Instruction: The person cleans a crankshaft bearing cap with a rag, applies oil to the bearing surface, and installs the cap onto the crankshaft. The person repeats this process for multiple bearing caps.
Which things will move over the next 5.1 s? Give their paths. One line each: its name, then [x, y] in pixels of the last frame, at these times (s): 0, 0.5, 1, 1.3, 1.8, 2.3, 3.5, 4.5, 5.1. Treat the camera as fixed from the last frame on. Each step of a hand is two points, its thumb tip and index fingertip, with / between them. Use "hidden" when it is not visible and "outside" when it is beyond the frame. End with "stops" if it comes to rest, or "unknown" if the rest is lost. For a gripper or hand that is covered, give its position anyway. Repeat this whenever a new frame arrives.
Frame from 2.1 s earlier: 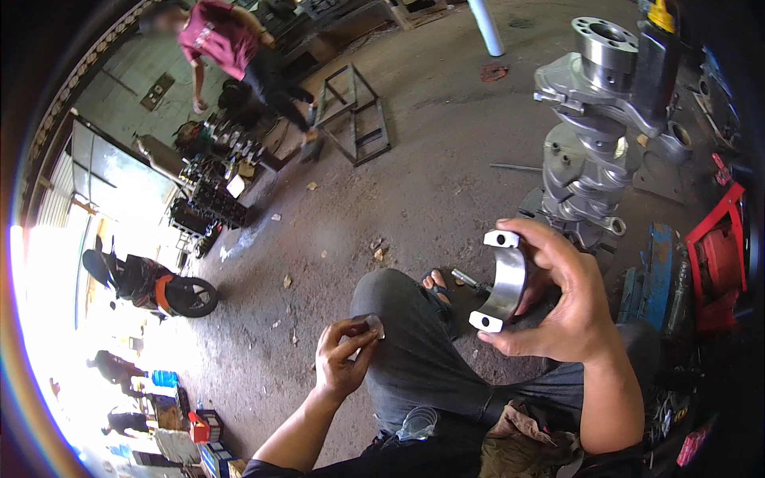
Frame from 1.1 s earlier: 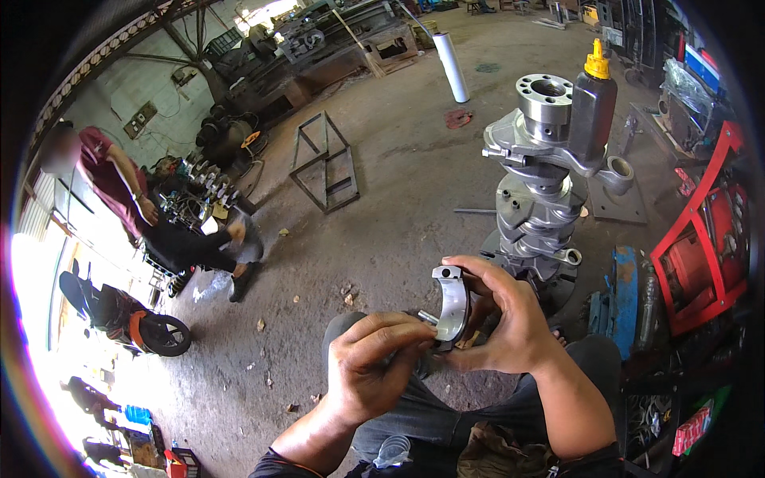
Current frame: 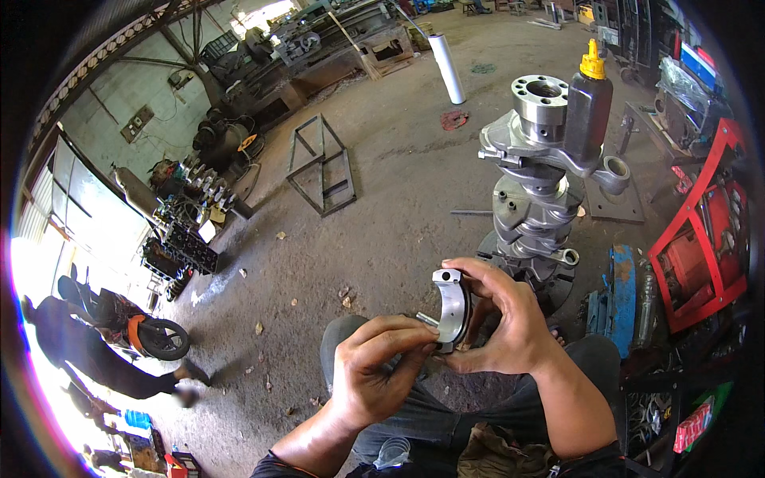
steel bearing cap: [459, 311] [451, 341] [449, 341] [438, 322] [437, 320] [434, 318] [441, 301] [462, 273] [487, 258]
thin curved bearing shell: [452, 311] [446, 343] [445, 345] [438, 326] [436, 325] [433, 321] [438, 305] [462, 273] [487, 258]
left hand: [426, 346]/[431, 336] [424, 378]/[446, 337] [429, 370]/[451, 341] [424, 350]/[446, 339] [421, 346]/[439, 324] [417, 338]/[435, 320] [417, 321]/[435, 316] [428, 323]/[430, 301] [460, 300]/[473, 242]
right hand: [444, 360]/[448, 264] [448, 381]/[435, 290] [448, 379]/[433, 291] [440, 379]/[436, 274] [439, 357]/[440, 270] [436, 350]/[441, 269] [434, 334]/[447, 261] [447, 318]/[469, 238] [460, 285]/[500, 236]

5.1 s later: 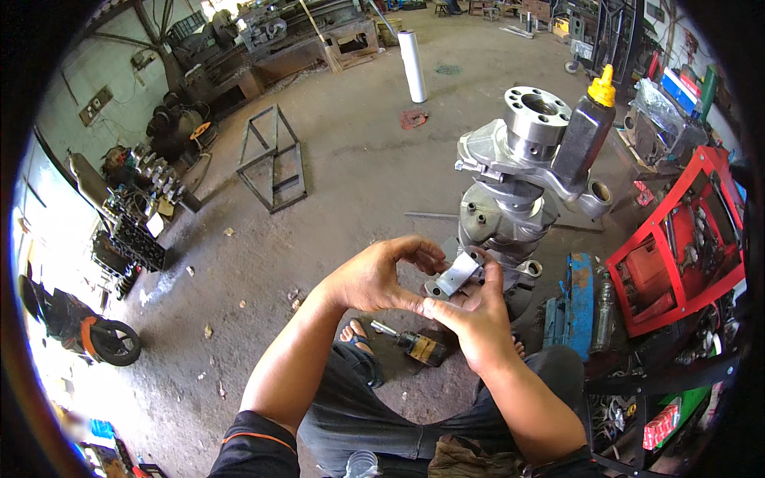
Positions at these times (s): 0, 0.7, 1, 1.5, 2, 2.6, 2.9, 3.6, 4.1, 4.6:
steel bearing cap: [455, 275] [447, 294] [451, 284] [453, 256] [410, 227] [399, 206] [351, 185] [355, 192] [373, 196] [381, 186]
thin curved bearing shell: [455, 275] [456, 265] [457, 261] [458, 255] [412, 226] [402, 206] [396, 203] [383, 198] [374, 195] [384, 184]
clear plastic bearing packet: [362, 465] [362, 465] [362, 465] [362, 465] [362, 465] [362, 464] [388, 441] hidden [661, 44] [517, 86]
left hand: [427, 319]/[439, 256] [428, 305]/[430, 291] [431, 296]/[435, 280] [434, 252]/[442, 238] [387, 212]/[409, 207] [372, 192]/[394, 186] [332, 180]/[352, 175] [333, 184]/[356, 179] [350, 186]/[375, 186] [359, 176]/[384, 178]
right hand: [427, 305]/[469, 251] [440, 296]/[437, 290] [438, 289]/[461, 278] [459, 279]/[477, 258] [387, 463]/[354, 446] [366, 473]/[359, 459] [401, 468]/[374, 419] unknown

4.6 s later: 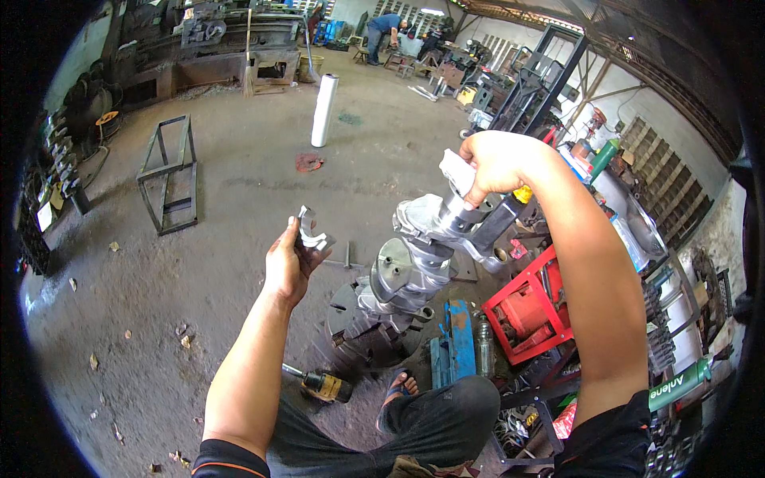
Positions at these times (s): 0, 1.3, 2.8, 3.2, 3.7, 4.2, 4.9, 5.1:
steel bearing cap: [308, 232] [340, 294] [341, 293] [342, 297] [353, 302] [309, 288] [328, 294] [326, 295]
thin curved bearing shell: [311, 231] [341, 295] [340, 297] [341, 301] [325, 295] [310, 289] [329, 294] [326, 292]
black oil bottle with yellow nozzle: [498, 220] hidden hidden hidden hidden hidden [568, 258] [554, 245]
left hand: [291, 219]/[310, 224] [340, 277]/[346, 291] [333, 294]/[344, 289] [340, 287]/[347, 295] [353, 293]/[356, 304] [306, 272]/[315, 290] [319, 279]/[333, 291] [320, 280]/[334, 288]

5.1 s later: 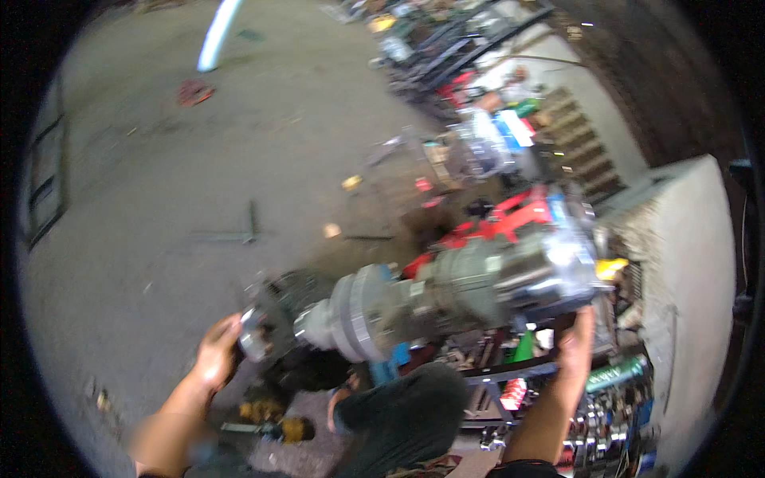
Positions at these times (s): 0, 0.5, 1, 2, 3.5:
steel bearing cap: [250, 335] [235, 326] [237, 346] [234, 344] [234, 329]
thin curved bearing shell: [250, 334] [237, 326] [238, 346] [235, 345] [236, 329]
black oil bottle with yellow nozzle: [571, 299] [428, 372] [248, 409] [249, 381] [203, 375]
left hand: [237, 318]/[255, 316] [218, 307]/[245, 311] [222, 328]/[249, 331] [218, 325]/[244, 326] [221, 309]/[243, 315]
right hand: [565, 332]/[568, 283] [447, 383]/[454, 347] [282, 413]/[276, 398] [285, 387]/[281, 358] [302, 440]/[272, 412]

